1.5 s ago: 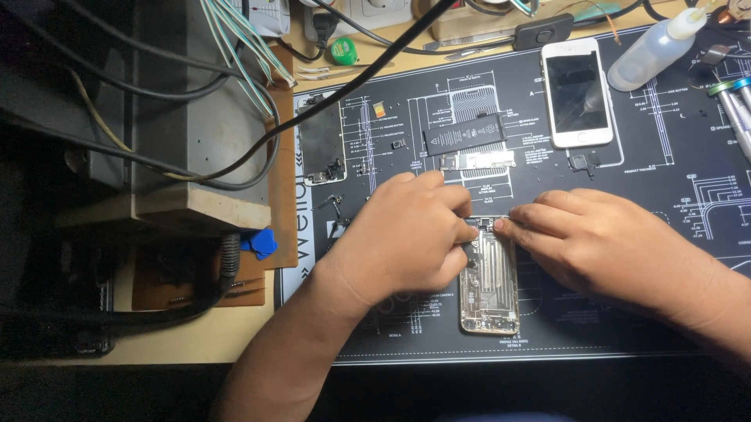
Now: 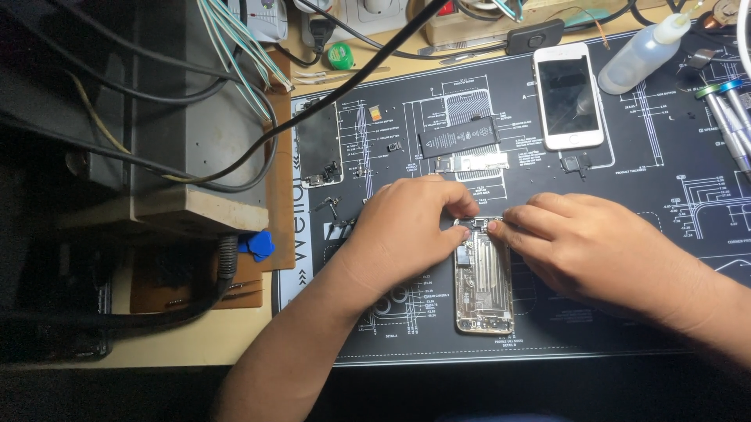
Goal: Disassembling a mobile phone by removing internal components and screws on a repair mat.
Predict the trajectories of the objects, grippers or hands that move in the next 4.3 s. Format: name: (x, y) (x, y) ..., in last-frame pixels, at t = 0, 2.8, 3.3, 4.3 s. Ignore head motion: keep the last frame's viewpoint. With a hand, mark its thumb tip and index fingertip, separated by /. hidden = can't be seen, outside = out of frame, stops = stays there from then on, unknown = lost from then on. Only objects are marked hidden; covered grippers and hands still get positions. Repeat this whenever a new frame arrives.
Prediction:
silver precision screwdriver with red cap: hidden hidden (677, 177) (614, 119)

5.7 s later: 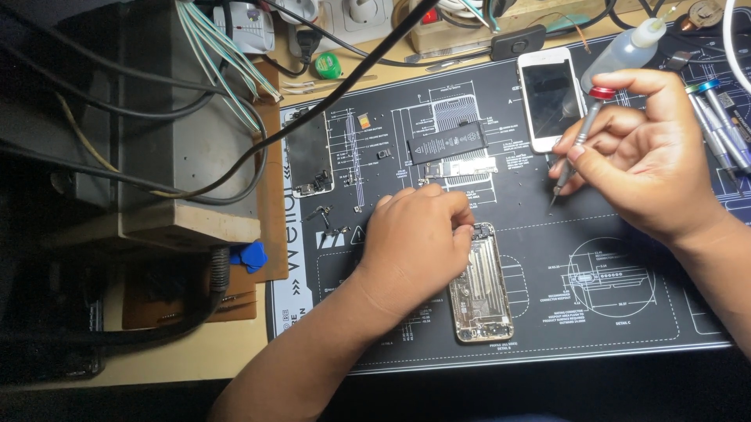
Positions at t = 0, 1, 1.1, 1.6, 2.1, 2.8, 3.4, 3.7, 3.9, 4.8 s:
silver precision screwdriver with red cap: (578, 144) (600, 132) (597, 137) (593, 135) (593, 134) (604, 135) (537, 200) (530, 202) (529, 201) (541, 185)
left hand: (459, 229)/(465, 233) (459, 227)/(464, 234) (458, 226)/(464, 234) (458, 228)/(465, 233) (458, 227)/(464, 233) (463, 229)/(474, 226) (463, 228)/(483, 235) stops
right hand: (571, 150)/(603, 88) (606, 132)/(642, 70) (607, 134)/(641, 76) (599, 136)/(637, 79) (597, 135)/(636, 78) (603, 134)/(653, 82) (527, 211)/(579, 176) (522, 213)/(566, 176) (522, 214)/(562, 178) (531, 198)/(578, 154)

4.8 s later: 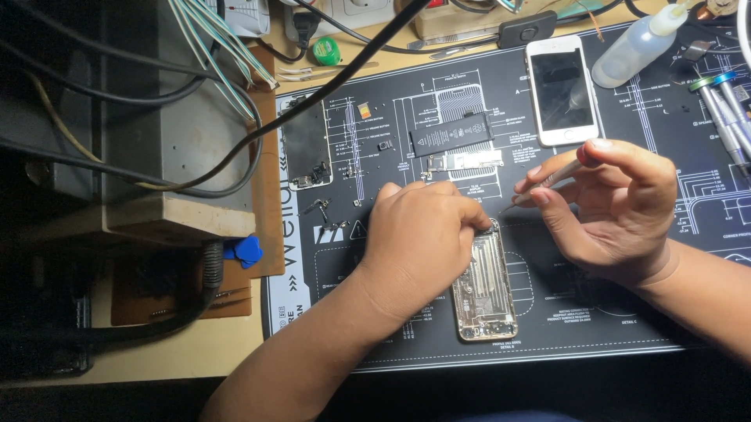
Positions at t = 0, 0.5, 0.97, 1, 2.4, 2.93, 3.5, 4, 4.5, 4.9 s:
silver precision screwdriver with red cap: (552, 179) (543, 167) (548, 168) (548, 170) (518, 219) stops
left hand: (464, 222)/(487, 230) (466, 222)/(487, 230) (465, 222)/(488, 230) (465, 222)/(488, 230) (465, 221)/(484, 231) (467, 223)/(472, 217) (469, 223)/(475, 222) stops
right hand: (540, 192)/(594, 147) (531, 180)/(581, 127) (535, 183)/(589, 133) (536, 185)/(592, 136) (525, 229)/(538, 209) (505, 231)/(537, 217) (515, 229)/(546, 223) (522, 233)/(541, 218) (523, 236)/(558, 215) (519, 238)/(539, 212)

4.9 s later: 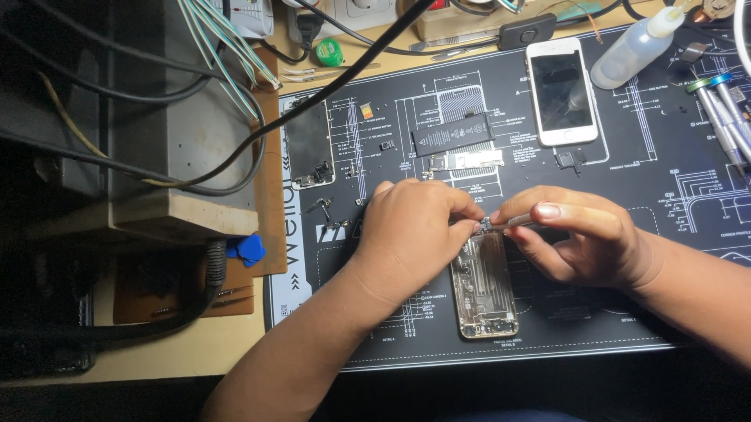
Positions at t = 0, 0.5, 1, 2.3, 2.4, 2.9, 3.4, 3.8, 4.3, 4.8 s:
silver precision screwdriver with red cap: (518, 220) (521, 226) (517, 225) (522, 227) (523, 227) (521, 224) (521, 223) (521, 227) (523, 224) (659, 167)
left hand: (474, 220)/(480, 221) (470, 218)/(481, 221) (473, 221)/(480, 223) (478, 219)/(498, 222) (477, 219)/(498, 220) (480, 221)/(489, 216) stops
right hand: (520, 236)/(540, 210) (522, 239)/(549, 220) (520, 239)/(542, 217) (523, 238)/(549, 220) (523, 238)/(551, 218) (522, 236)/(548, 215) (520, 236)/(545, 215) (518, 239)/(549, 220) (516, 237)/(553, 217) (618, 165)/(607, 166)

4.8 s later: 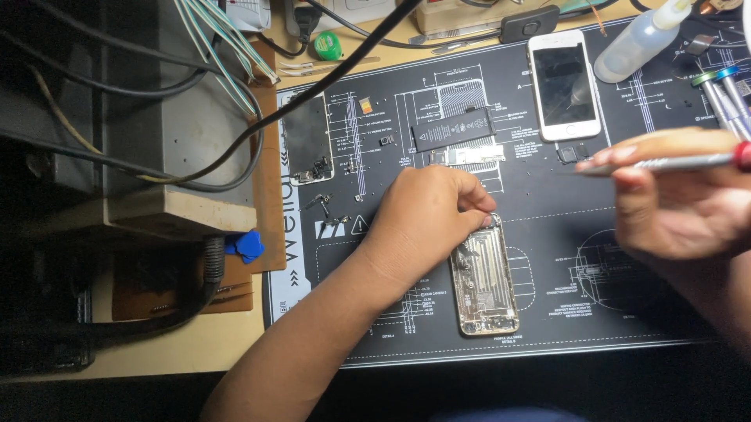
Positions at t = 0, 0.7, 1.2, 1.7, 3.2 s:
silver precision screwdriver with red cap: (665, 163) (638, 123) (589, 144) (580, 148) (588, 133)
right hand: (623, 162)/(612, 162) (628, 117)/(709, 80) (575, 152)/(640, 106) (567, 158)/(626, 110) (584, 138)/(640, 82)

